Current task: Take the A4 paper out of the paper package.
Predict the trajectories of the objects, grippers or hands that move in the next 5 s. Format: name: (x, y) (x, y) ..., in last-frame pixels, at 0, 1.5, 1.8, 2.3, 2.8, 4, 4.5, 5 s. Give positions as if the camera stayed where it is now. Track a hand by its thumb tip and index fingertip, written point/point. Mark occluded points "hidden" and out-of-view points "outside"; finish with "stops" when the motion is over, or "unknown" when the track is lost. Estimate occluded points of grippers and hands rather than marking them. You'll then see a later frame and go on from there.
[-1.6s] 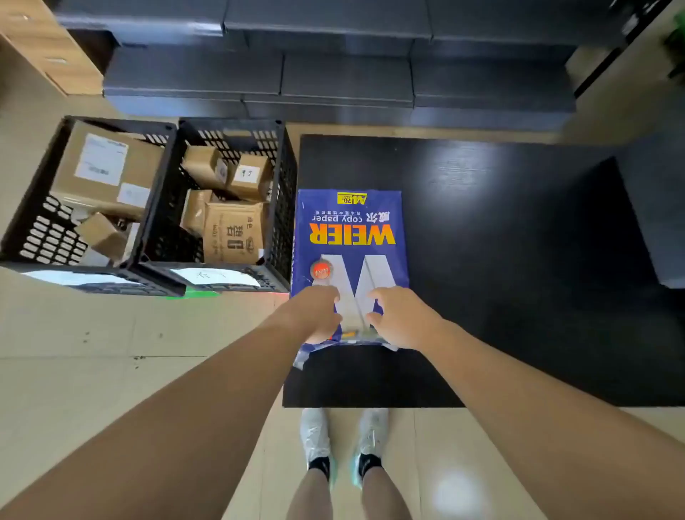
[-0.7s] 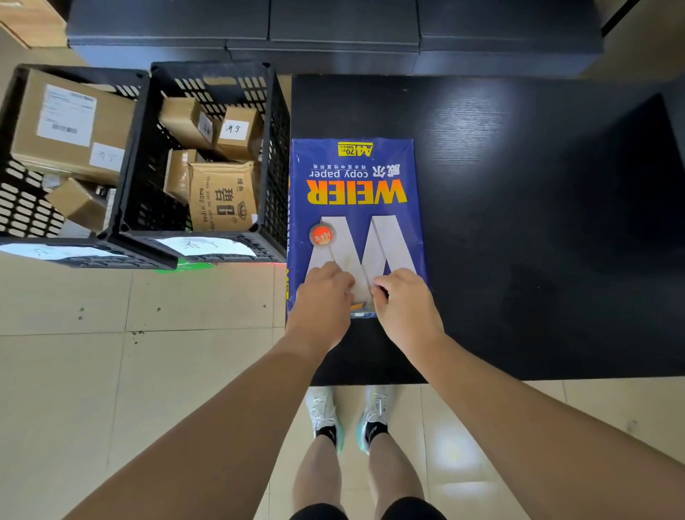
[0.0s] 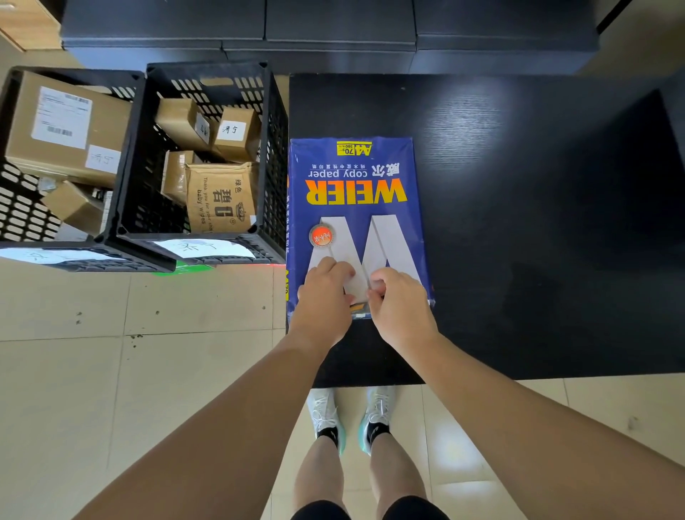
blue WEIER copy paper package: (356, 223) (355, 230) (355, 230) (358, 230) (358, 228) (358, 228) (351, 239) (351, 239)
stack of white A4 paper: hidden hidden hidden hidden (393, 307) (390, 306) (378, 328) (370, 333)
left hand: (350, 293)/(351, 273) (331, 332)/(357, 314) (357, 367)/(357, 346) (357, 342)/(357, 348) (361, 334)/(356, 308) (362, 325)/(365, 299) (353, 341)/(350, 343) (321, 342)/(310, 348)
right hand: (369, 287)/(371, 281) (393, 348)/(376, 354) (390, 355)/(378, 363) (376, 336)/(378, 329) (377, 334)/(388, 328) (430, 300)/(429, 299) (437, 342)/(433, 356) (434, 334)/(435, 337)

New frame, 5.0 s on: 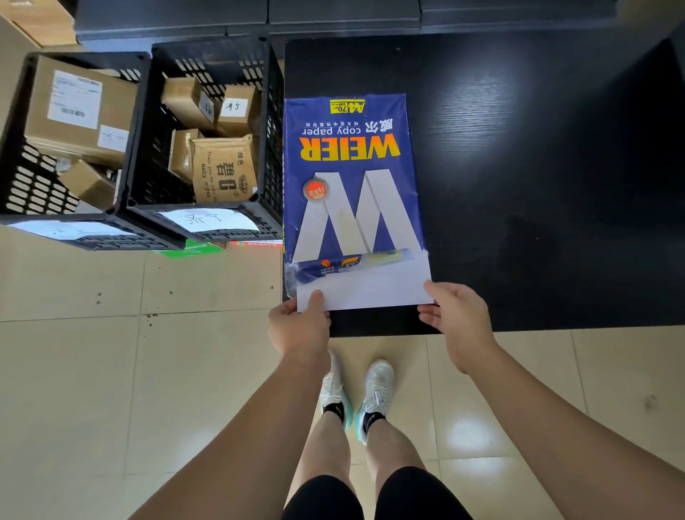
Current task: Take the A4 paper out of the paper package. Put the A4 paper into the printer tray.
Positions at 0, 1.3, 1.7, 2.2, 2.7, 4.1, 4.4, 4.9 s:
stack of white A4 paper: (364, 285) (366, 369) (489, 446) outside hidden outside outside outside
left hand: (316, 292)/(307, 301) (322, 428)/(327, 413) outside/(420, 488) outside outside outside outside outside
right hand: (427, 283)/(429, 287) (425, 413)/(419, 397) outside/(543, 519) outside unknown

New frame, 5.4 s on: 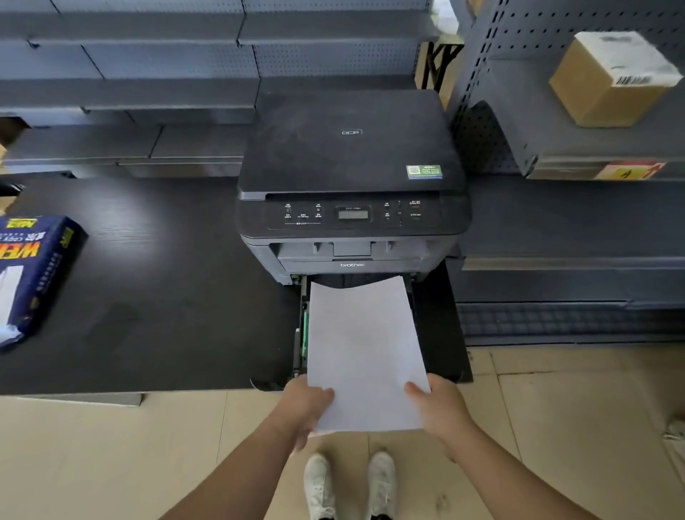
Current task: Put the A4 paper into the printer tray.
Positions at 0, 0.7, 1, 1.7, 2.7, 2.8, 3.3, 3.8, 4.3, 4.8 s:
stack of white A4 paper: (364, 354) (360, 337) (361, 332) (357, 322) stops
left hand: (329, 396)/(329, 389) (329, 376)/(329, 367) (329, 365)/(330, 358) (328, 343)/(330, 335) (324, 328)/(322, 325) (320, 333)/(321, 327) (319, 339)/(313, 329) (311, 342)/(306, 325) (305, 331)/(301, 328) (298, 336)/(302, 334)
right hand: (408, 386)/(402, 384) (404, 363)/(399, 362) (402, 355)/(399, 355) (393, 334)/(391, 337) (391, 324)/(392, 330) (391, 322)/(392, 331) (391, 335)/(397, 340) (406, 338)/(410, 328) (408, 328)/(414, 328) (411, 330)/(412, 333)

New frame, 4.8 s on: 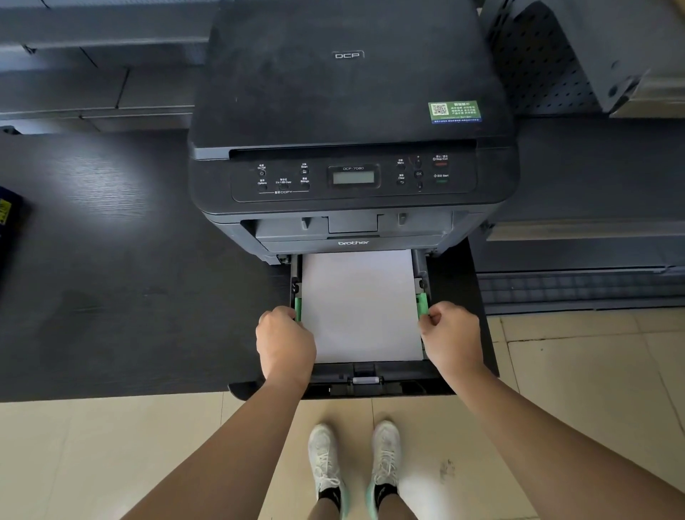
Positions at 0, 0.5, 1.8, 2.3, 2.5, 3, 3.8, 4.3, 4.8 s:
black printer paper tray: (361, 326) (361, 326) (361, 326) (361, 326) (361, 326) (361, 326) (361, 326) (361, 311) (356, 272)
left hand: (288, 333)/(293, 328) (294, 326)/(301, 315) (298, 323)/(297, 319) (293, 323)/(297, 321) (295, 322)/(298, 321) (294, 325)/(298, 325) (286, 425)/(216, 390) (281, 378)/(266, 359) (289, 283)/(271, 271)
right hand: (427, 318)/(428, 322) (427, 318)/(429, 318) (423, 324)/(426, 323) (423, 325)/(424, 323) (422, 322)/(426, 320) (424, 322)/(427, 324) (442, 424)/(499, 367) (438, 367)/(451, 351) (424, 275)/(435, 271)

